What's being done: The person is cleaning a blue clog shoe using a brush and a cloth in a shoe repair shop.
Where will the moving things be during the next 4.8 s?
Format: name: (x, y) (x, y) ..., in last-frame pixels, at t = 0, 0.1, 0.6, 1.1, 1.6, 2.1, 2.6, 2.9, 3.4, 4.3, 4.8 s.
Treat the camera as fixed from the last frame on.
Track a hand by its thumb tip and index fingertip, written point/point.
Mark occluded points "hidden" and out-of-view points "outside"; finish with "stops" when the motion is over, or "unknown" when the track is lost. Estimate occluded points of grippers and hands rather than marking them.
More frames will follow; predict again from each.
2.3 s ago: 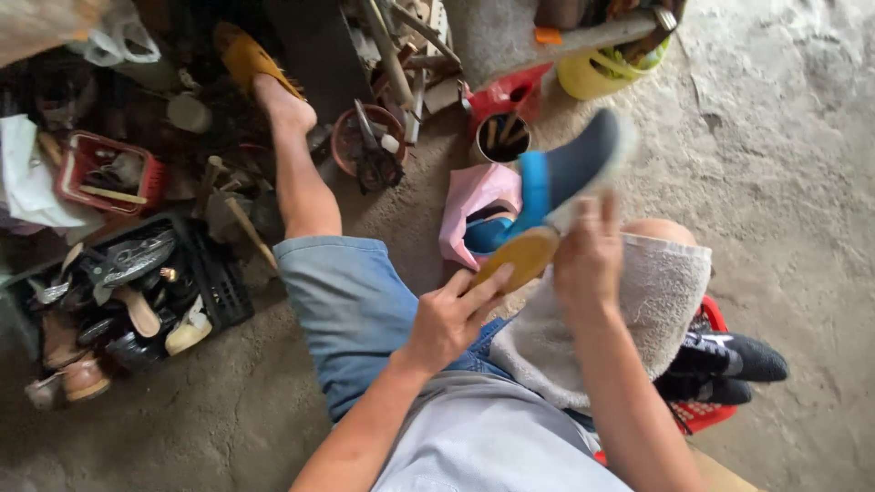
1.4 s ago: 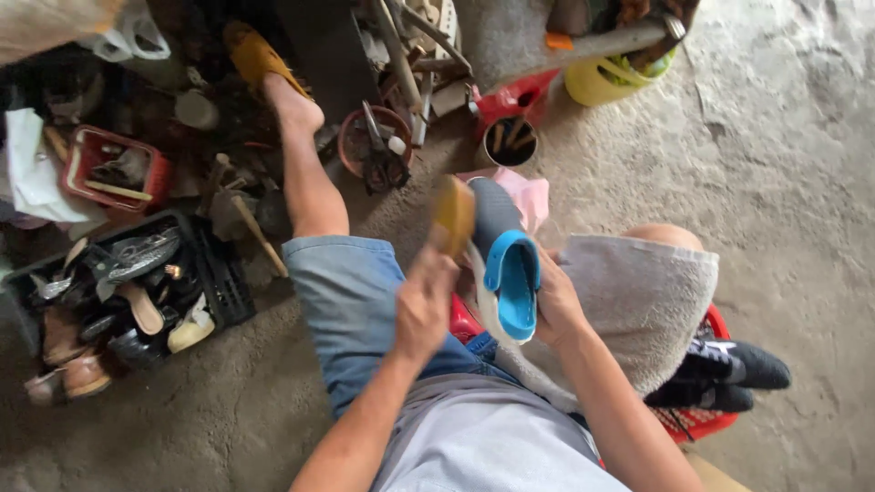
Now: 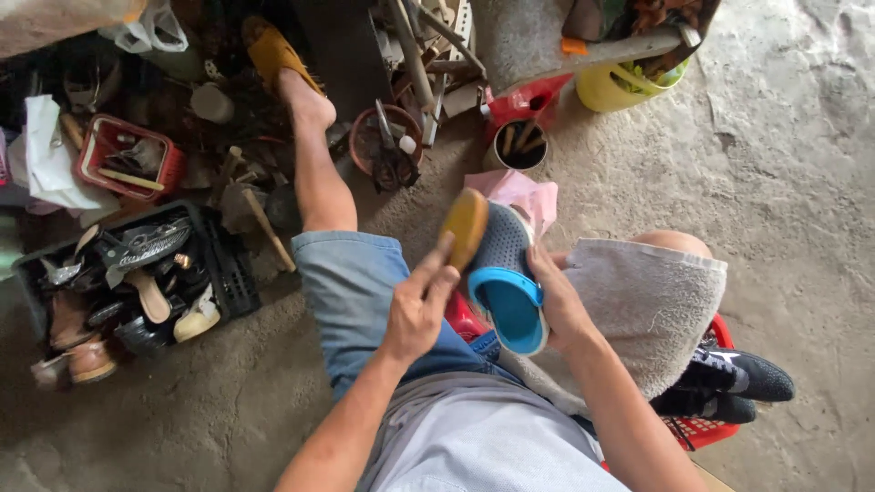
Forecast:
navy clog with bright blue strap: (507, 277) (520, 265) (501, 268) (529, 258) (543, 261) (584, 220) (569, 212) (593, 195) (563, 210) (504, 267) (507, 272)
wooden shoe brush: (458, 241) (478, 269) (490, 283) (430, 203) (417, 229) (514, 300) (528, 295) (500, 282) (508, 261) (482, 238) (451, 211)
left hand: (460, 279)/(458, 246) (467, 295)/(470, 263) (470, 301)/(478, 277) (427, 234)/(426, 200) (408, 254)/(407, 226) (496, 315)/(509, 288) (510, 315)/(525, 296) (493, 312)/(505, 285) (498, 294)/(505, 261) (481, 282)/(491, 262) (454, 258)/(460, 231)
right hand: (531, 245)/(518, 240) (549, 241)/(535, 223) (538, 244)/(509, 251) (568, 229)/(533, 246) (539, 293)/(551, 224) (619, 232)/(591, 211) (627, 229)/(602, 213) (644, 212)/(613, 194) (583, 204)/(592, 198) (536, 222)/(494, 243) (514, 277)/(517, 220)

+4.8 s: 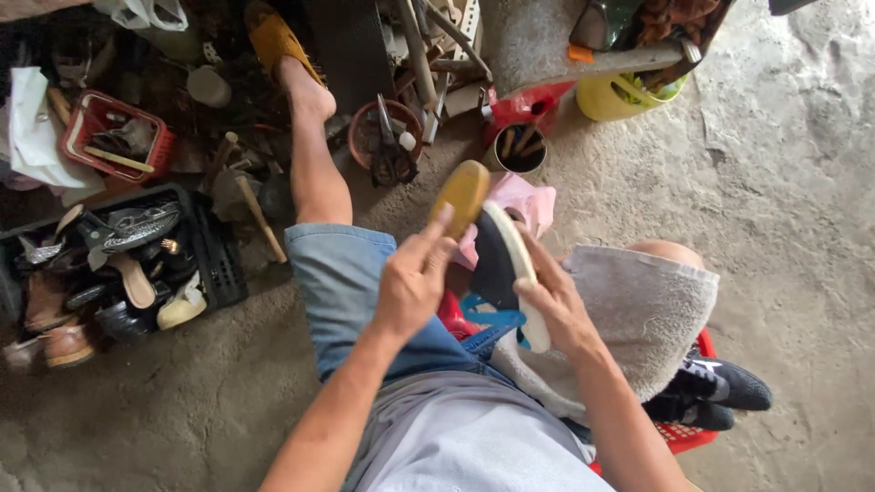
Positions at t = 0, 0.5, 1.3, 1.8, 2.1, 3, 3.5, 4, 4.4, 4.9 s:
navy clog with bright blue strap: (507, 273) (515, 283) (535, 261) (552, 240) (589, 234) (527, 257) (580, 230) (563, 236) (537, 237) (520, 236)
wooden shoe brush: (455, 209) (479, 243) (486, 256) (506, 283) (489, 289) (487, 252) (500, 294) (513, 280) (509, 279) (504, 278)
left hand: (456, 256)/(463, 229) (466, 273)/(471, 234) (470, 290)/(476, 258) (494, 314)/(506, 288) (472, 315)/(487, 288) (467, 277)/(477, 253) (476, 322)/(493, 285) (500, 309)/(508, 274) (503, 272)/(521, 263) (498, 267)/(514, 253)
right hand: (514, 278)/(519, 222) (521, 292)/(524, 255) (578, 231)/(528, 230) (586, 233)/(570, 218) (632, 226)/(597, 212) (560, 230)/(519, 230) (628, 200)/(566, 201) (618, 231)/(596, 203) (579, 253)/(574, 218) (573, 248)/(552, 222)

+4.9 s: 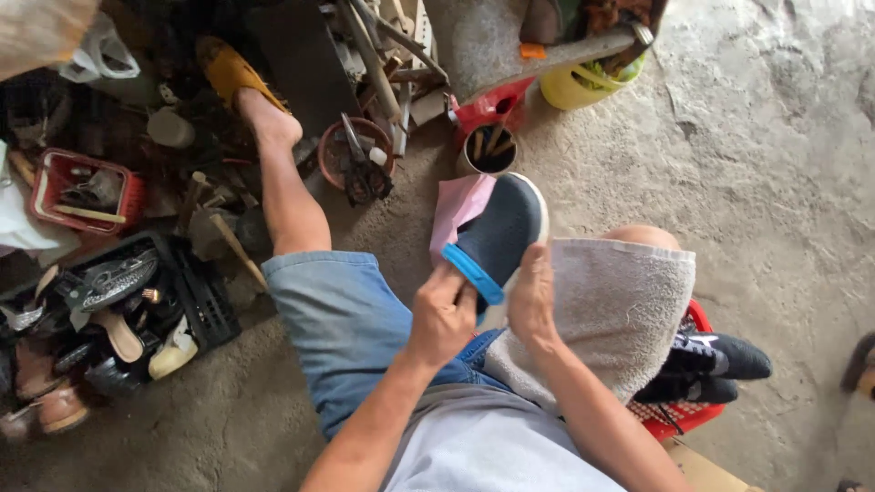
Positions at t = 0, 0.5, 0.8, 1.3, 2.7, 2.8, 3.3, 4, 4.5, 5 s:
navy clog with bright blue strap: (496, 242) (512, 239) (502, 215) (543, 225) (461, 275) (483, 258) (472, 271) (577, 215) (481, 244) (494, 241)
wooden shoe brush: (483, 289) (480, 288) (395, 263) (411, 268) (423, 230) (466, 267) (440, 255) (377, 248) (425, 213) (417, 210)
left hand: (474, 279)/(489, 263) (460, 316)/(472, 298) (392, 294)/(386, 270) (401, 305)/(393, 282) (425, 284)/(437, 286) (442, 301)/(451, 286) (416, 294)/(417, 265) (407, 265)/(399, 264) (439, 230)/(427, 222) (433, 227)/(427, 222)
right hand: (549, 248)/(526, 224) (567, 232)/(542, 223) (508, 237)/(531, 189) (594, 191)/(538, 188) (507, 257)/(473, 267) (509, 246)/(484, 235) (498, 240)/(473, 229) (595, 202)/(587, 201) (494, 221)/(494, 226) (490, 220)/(496, 204)

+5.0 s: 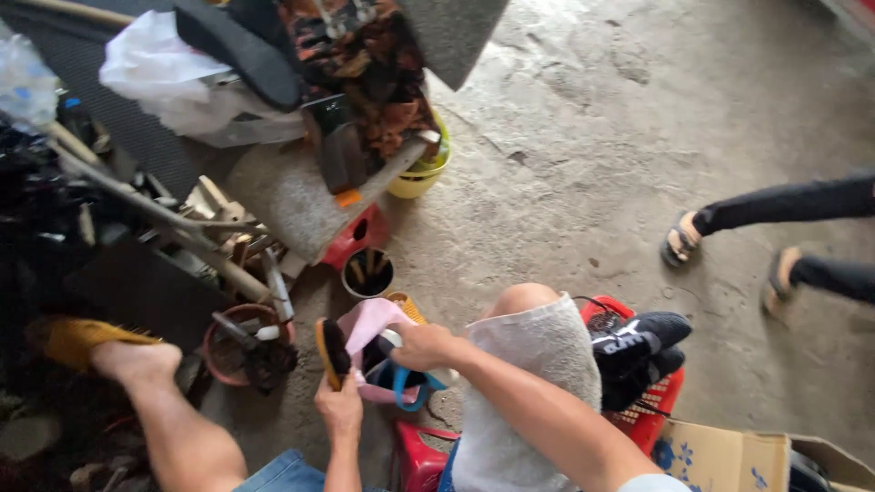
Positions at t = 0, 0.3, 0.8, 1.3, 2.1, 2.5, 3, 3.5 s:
navy clog with bright blue strap: (410, 365) (401, 369) (386, 349) (386, 355) (395, 364) stops
wooden shoe brush: (332, 359) (347, 362) (347, 361) (359, 358) outside outside stops
left hand: (353, 372)/(346, 370) (361, 374)/(356, 370) (359, 376)/(351, 364) (360, 377)/(358, 369) outside outside (277, 485)/(236, 483) (288, 480)/(264, 474)
right hand: (394, 352)/(395, 328) (383, 351)/(390, 347) (379, 345)/(390, 312) (377, 341)/(387, 316) (464, 353)/(456, 321) (499, 363)/(496, 339) stops

